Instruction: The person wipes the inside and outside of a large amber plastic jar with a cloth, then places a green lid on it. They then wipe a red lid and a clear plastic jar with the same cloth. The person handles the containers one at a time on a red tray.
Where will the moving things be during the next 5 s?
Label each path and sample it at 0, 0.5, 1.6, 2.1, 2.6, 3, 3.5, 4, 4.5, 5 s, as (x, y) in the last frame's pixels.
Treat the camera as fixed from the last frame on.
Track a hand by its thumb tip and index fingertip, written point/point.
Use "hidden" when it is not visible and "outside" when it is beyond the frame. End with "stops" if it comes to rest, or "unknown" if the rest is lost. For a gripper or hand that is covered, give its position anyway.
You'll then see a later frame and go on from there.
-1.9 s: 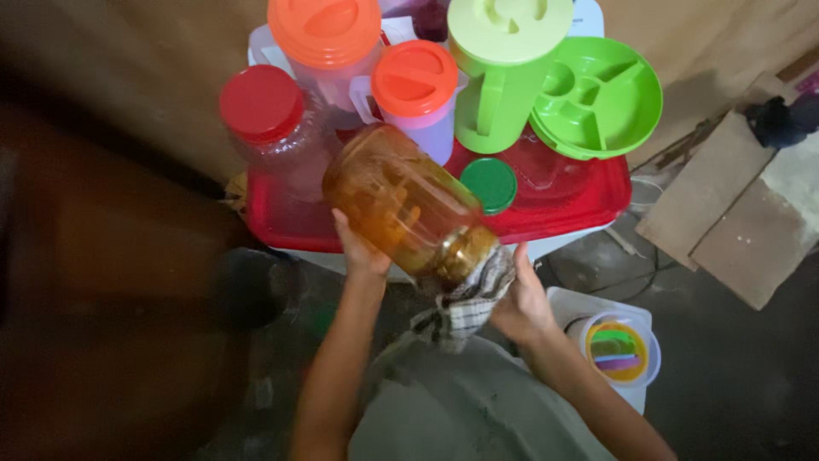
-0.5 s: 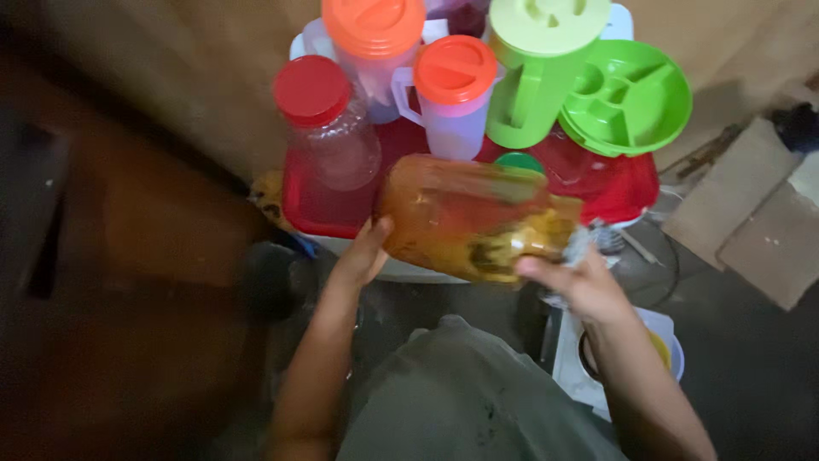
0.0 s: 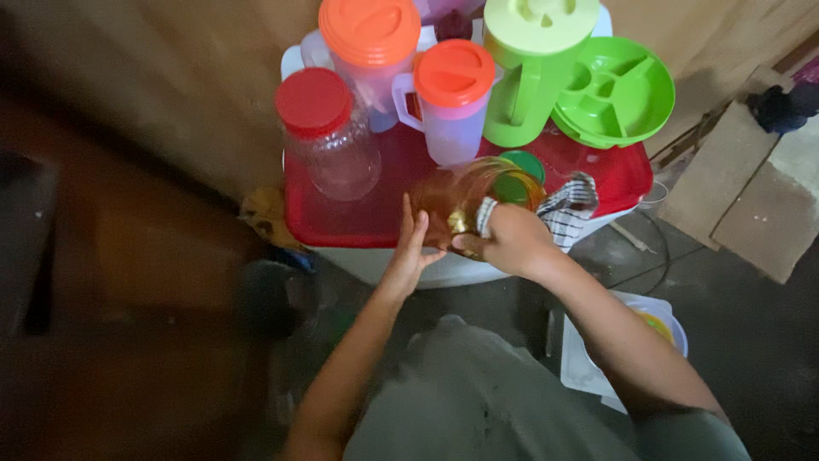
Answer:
large amber plastic jar: (471, 205) (435, 171) (452, 180) (451, 201) (444, 197) (427, 175) (427, 174) (428, 164) (418, 159) (414, 209)
black and white checkered cloth: (561, 213) (504, 152) (496, 212) (495, 233) (500, 234) (474, 167) (472, 158) (477, 166) (497, 202) (507, 195)
left hand: (420, 209)/(406, 194) (395, 198)/(388, 157) (462, 218)/(430, 139) (459, 244)/(430, 166) (455, 247)/(422, 170) (447, 215)/(405, 141) (443, 219)/(404, 144) (450, 195)/(391, 122) (450, 168)/(430, 183) (344, 206)/(358, 227)
right hand: (454, 244)/(466, 221) (408, 200)/(426, 185) (465, 239)/(500, 145) (467, 252)/(500, 175) (495, 242)/(492, 197) (486, 181)/(470, 153) (481, 172)/(471, 151) (459, 194)/(472, 159) (516, 196)/(516, 180) (517, 203)/(523, 182)

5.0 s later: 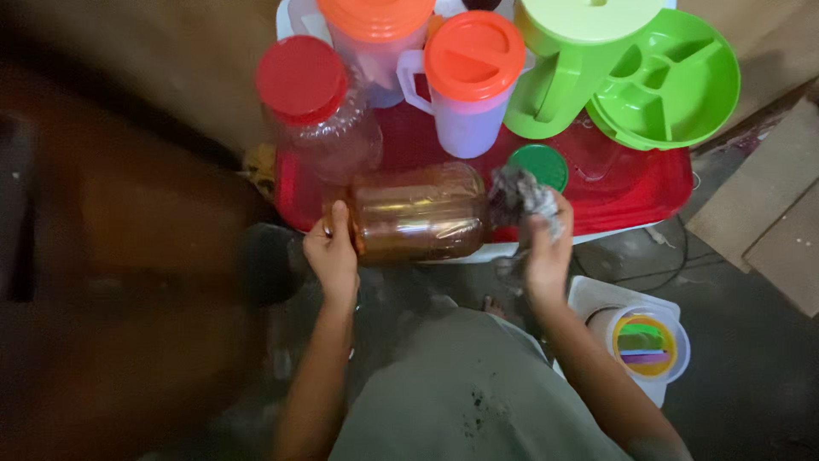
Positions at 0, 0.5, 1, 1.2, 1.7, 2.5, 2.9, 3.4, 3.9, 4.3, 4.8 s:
large amber plastic jar: (416, 214) (402, 221) (397, 235) (420, 244) (447, 255) (436, 236) (455, 194) (473, 180) (475, 181) (476, 176) (469, 184)
black and white checkered cloth: (522, 207) (465, 212) (463, 204) (492, 218) (504, 227) (523, 241) (534, 194) (545, 178) (548, 179) (548, 180) (526, 204)
left hand: (337, 206)/(352, 230) (332, 225)/(346, 251) (326, 236)/(341, 238) (336, 244)/(357, 232) (376, 252)/(400, 245) (365, 250)/(386, 236) (396, 189)/(422, 178) (417, 186)/(432, 176) (425, 184)/(437, 179) (411, 163)/(434, 166) (402, 159)/(425, 162)
right hand: (532, 219)/(542, 194) (469, 208)/(469, 177) (471, 242)/(462, 208) (487, 199)/(476, 168) (476, 227)/(447, 226) (521, 234)/(515, 198) (510, 213)/(526, 160) (532, 193)/(537, 158) (534, 197)/(541, 165) (537, 193)/(544, 160) (532, 255)/(521, 215)

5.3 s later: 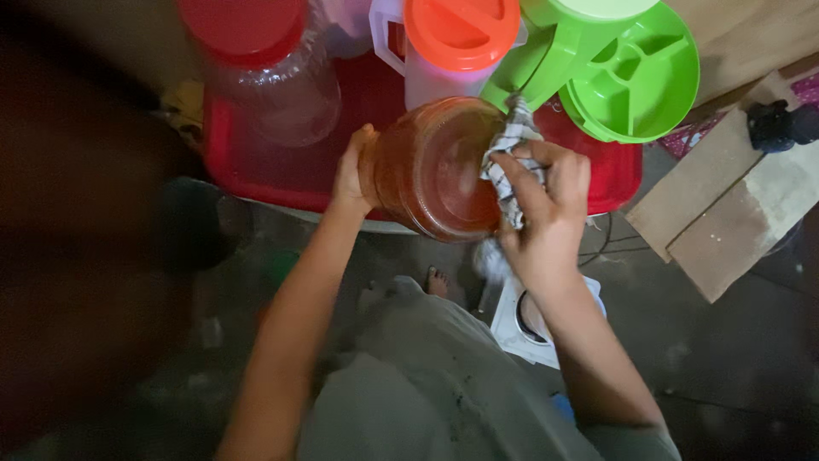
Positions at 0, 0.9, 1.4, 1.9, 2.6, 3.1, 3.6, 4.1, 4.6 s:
large amber plastic jar: (433, 169) (437, 180) (442, 173) (440, 177) (415, 185) (418, 182) (428, 179) (414, 186) (402, 188)
black and white checkered cloth: (509, 173) (489, 195) (522, 181) (528, 202) (492, 201) (422, 173) (403, 168) (461, 191) (448, 188)
left hand: (365, 128)/(389, 136) (372, 135)/(389, 135) (374, 133)/(390, 135) (369, 132)/(384, 147) (341, 142)/(336, 132) (337, 147)/(336, 130) (339, 142)/(340, 125) (340, 158)/(337, 138) (336, 162)/(336, 144)
right hand: (503, 217)/(495, 167) (467, 250)/(451, 220) (514, 187)/(515, 156) (527, 183)/(535, 160) (489, 188)/(503, 164) (385, 213)/(391, 169) (350, 191)/(360, 152) (428, 186)/(451, 149) (408, 232)/(415, 190)

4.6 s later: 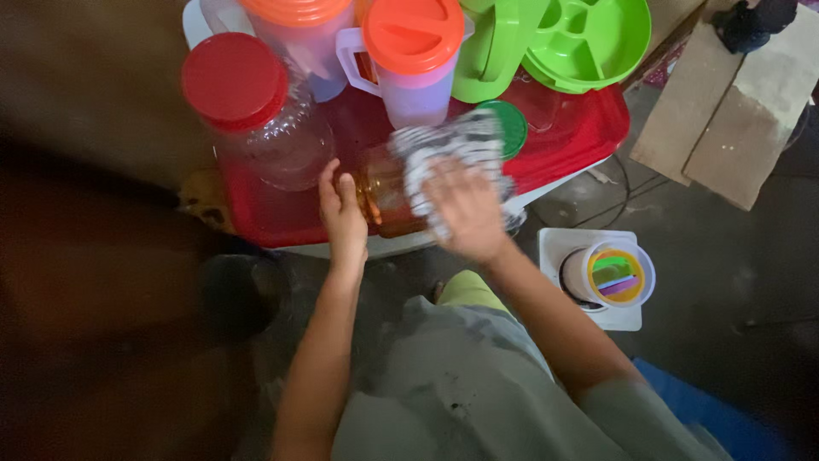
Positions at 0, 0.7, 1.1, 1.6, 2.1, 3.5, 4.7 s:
black and white checkered cloth: (454, 164) (411, 180) (468, 173) (479, 156) (461, 165) (463, 185) (477, 171)
left hand: (347, 179)/(341, 164) (336, 181)/(329, 164) (347, 182)/(343, 164) (348, 186)/(359, 194) (363, 208)/(370, 205) (363, 198)/(377, 192) (372, 208)/(377, 195)
right hand: (432, 218)/(426, 176) (410, 238)/(386, 207) (427, 192)/(440, 143) (461, 201)/(463, 157) (409, 177)/(426, 137) (465, 164)/(464, 133) (498, 130)/(492, 132)

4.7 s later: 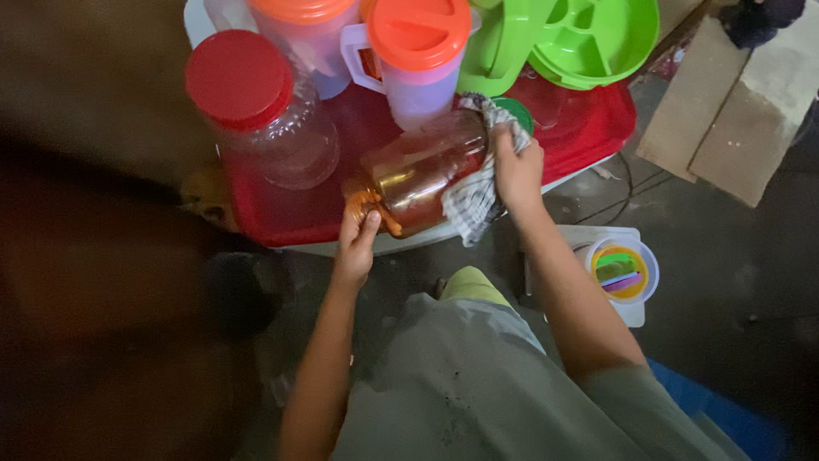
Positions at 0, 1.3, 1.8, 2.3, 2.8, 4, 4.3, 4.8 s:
large amber plastic jar: (418, 173) (419, 175) (399, 144) (404, 122) (394, 115) stops
black and white checkered cloth: (480, 173) (589, 172) (618, 29) outside (594, 130) (541, 194) (558, 229) (490, 271)
round dark green lid: (508, 122) (508, 122) (508, 122) (508, 122) (508, 122) (494, 130) (498, 165) (396, 244)
left hand: (374, 212)/(379, 198) (385, 202)/(363, 191) (435, 177)/(399, 162) (437, 159)/(400, 138) (433, 152)/(397, 122) (384, 165)/(315, 155) (409, 208)/(370, 182) (369, 253)/(376, 188)
right hand: (501, 131)/(495, 133) (606, 135)/(617, 129) (610, 13)/outside outside (556, 134)/(547, 103) (532, 133)/(507, 125) (528, 161)/(503, 165) (470, 235)/(440, 224)

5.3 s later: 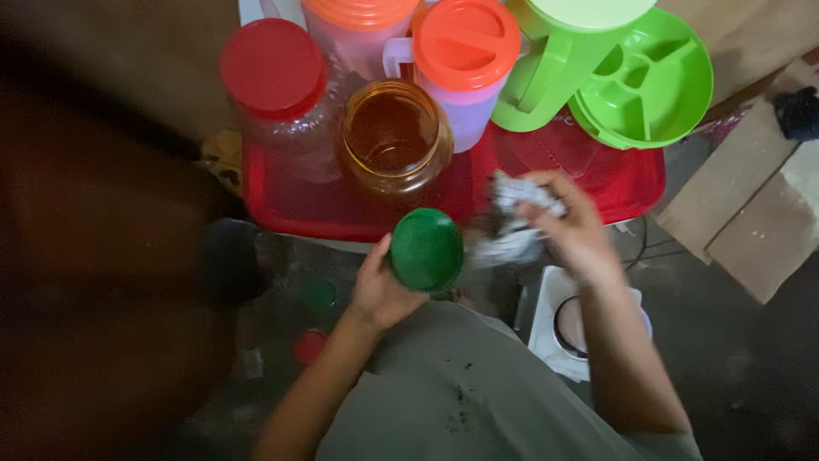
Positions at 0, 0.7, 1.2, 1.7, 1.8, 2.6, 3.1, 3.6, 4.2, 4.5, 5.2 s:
large amber plastic jar: (394, 141) (394, 141) (394, 141) (394, 141) (394, 141) (409, 162) (416, 169) stops
black and white checkered cloth: (514, 220) (503, 188) (533, 231) (561, 132) (563, 128) (569, 161) stops
round dark green lid: (426, 250) (471, 247) (453, 181) (395, 110) (396, 110) (398, 118) (404, 141) (401, 123) (401, 121) (405, 129) (403, 133)
left hand: (388, 233)/(433, 231) (447, 214)/(494, 217) (498, 222)/(428, 133) (432, 147)/(383, 65) (431, 148)/(386, 68) (441, 145)/(385, 60) (418, 194)/(433, 89) (434, 173)/(388, 73) (429, 157)/(385, 76) (437, 178)/(412, 80) (409, 194)/(410, 75)
right hand: (521, 210)/(524, 189) (497, 245)/(485, 210) (549, 207)/(541, 174) (537, 179)/(559, 143) (536, 174)/(550, 147) (390, 205)/(452, 114) stops

